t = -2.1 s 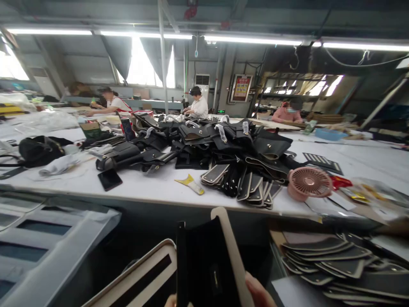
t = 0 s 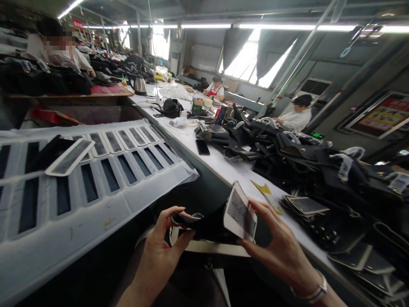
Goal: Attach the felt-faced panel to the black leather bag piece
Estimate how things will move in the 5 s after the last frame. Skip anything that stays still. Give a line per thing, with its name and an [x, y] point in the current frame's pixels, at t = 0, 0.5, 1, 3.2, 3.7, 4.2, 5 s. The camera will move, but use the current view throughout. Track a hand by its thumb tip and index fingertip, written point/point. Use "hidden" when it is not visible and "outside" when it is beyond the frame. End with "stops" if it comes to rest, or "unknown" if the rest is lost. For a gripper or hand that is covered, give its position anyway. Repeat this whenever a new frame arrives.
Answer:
felt-faced cream panel with black divider: [240, 214] [232, 213] [221, 222] [217, 235] [216, 232] [218, 234] [217, 236]
black leather bag body: [210, 258] [210, 258] [210, 258] [186, 268] [183, 269] [181, 269] [179, 270]
left hand: [190, 229]/[183, 214] [188, 225]/[181, 220] [177, 230]/[180, 220] [168, 230]/[177, 221] unknown
right hand: [245, 234]/[246, 201] [238, 232]/[237, 199] [236, 232]/[231, 203] [202, 237]/[189, 236] [195, 238]/[183, 223] [185, 244]/[178, 230] [186, 247]/[175, 228]

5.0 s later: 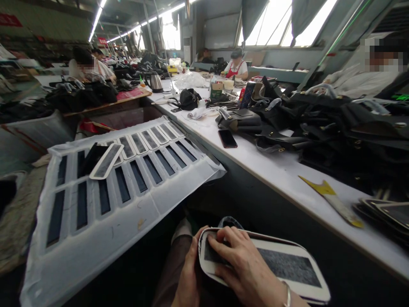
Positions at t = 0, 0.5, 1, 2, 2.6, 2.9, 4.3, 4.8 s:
felt-faced cream panel with black divider: [262, 263] [266, 263] [267, 263] [268, 264] [268, 264] [270, 264] [274, 253] [276, 254]
black leather bag body: [214, 292] [216, 294] [217, 297] [224, 292] [223, 293] [221, 293] hidden hidden
left hand: [195, 238]/[208, 227] [198, 237]/[213, 236] [197, 238]/[211, 230] [208, 238]/[213, 227] [207, 236]/[219, 228] [206, 238]/[214, 231] outside/[320, 283] [293, 274]/[312, 279]
right hand: [220, 270]/[204, 244] [224, 269]/[208, 251] [223, 268]/[210, 250] [220, 267]/[209, 251] [228, 269]/[214, 248] [225, 267]/[212, 247] unknown

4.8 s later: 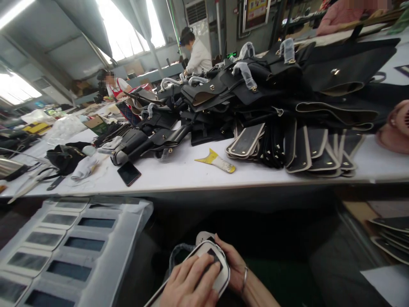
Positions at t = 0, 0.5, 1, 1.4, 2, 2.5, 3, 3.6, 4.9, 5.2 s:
felt-faced cream panel with black divider: [185, 283] [186, 285] [177, 298] outside outside outside outside [176, 298] outside [180, 291]
black leather bag body: hidden [224, 297] outside outside outside outside outside outside [170, 272] [171, 273]
left hand: [206, 283]/[219, 266] [212, 278]/[220, 263] [200, 285]/[221, 262] [202, 290]/[221, 267] [198, 268]/[209, 266] [200, 250]/[214, 252] [197, 254]/[212, 257] [192, 248]/[208, 250] [175, 277]/[183, 252] [178, 275]/[192, 253]

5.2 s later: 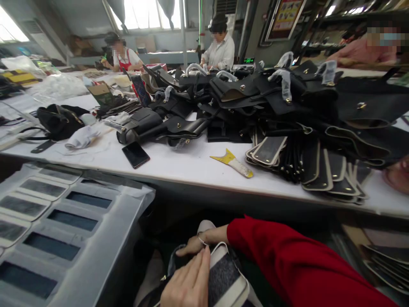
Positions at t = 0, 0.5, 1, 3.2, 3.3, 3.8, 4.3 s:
felt-faced cream panel with black divider: [198, 288] [194, 297] outside outside outside outside outside
black leather bag body: [176, 266] [171, 276] [167, 288] outside outside outside outside

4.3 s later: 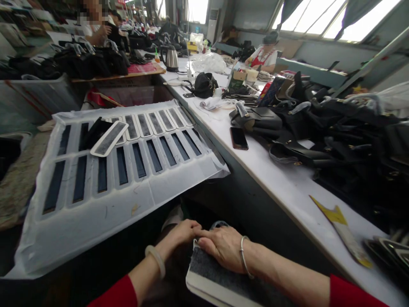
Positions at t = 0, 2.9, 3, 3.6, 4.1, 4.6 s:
felt-faced cream panel with black divider: [236, 286] [251, 282] [250, 285] [247, 286] [244, 278] [244, 279]
black leather bag body: [185, 275] [251, 262] [236, 253] [248, 264] stops
left hand: [207, 225]/[203, 235] outside outside outside outside [254, 306]/[248, 306]

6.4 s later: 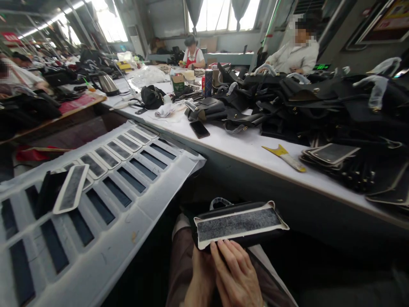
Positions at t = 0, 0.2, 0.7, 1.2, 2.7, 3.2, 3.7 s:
felt-faced cream panel with black divider: [238, 225] [239, 224] [238, 221] [240, 224] [251, 238] stops
black leather bag body: [240, 239] [245, 239] [246, 236] [247, 240] [245, 252] stops
right hand: [224, 267]/[211, 247] [225, 267]/[211, 248] [223, 259]/[210, 246] [234, 269]/[213, 254] [251, 281]/[231, 297] [244, 276]/[225, 298] [246, 292]/[218, 306]

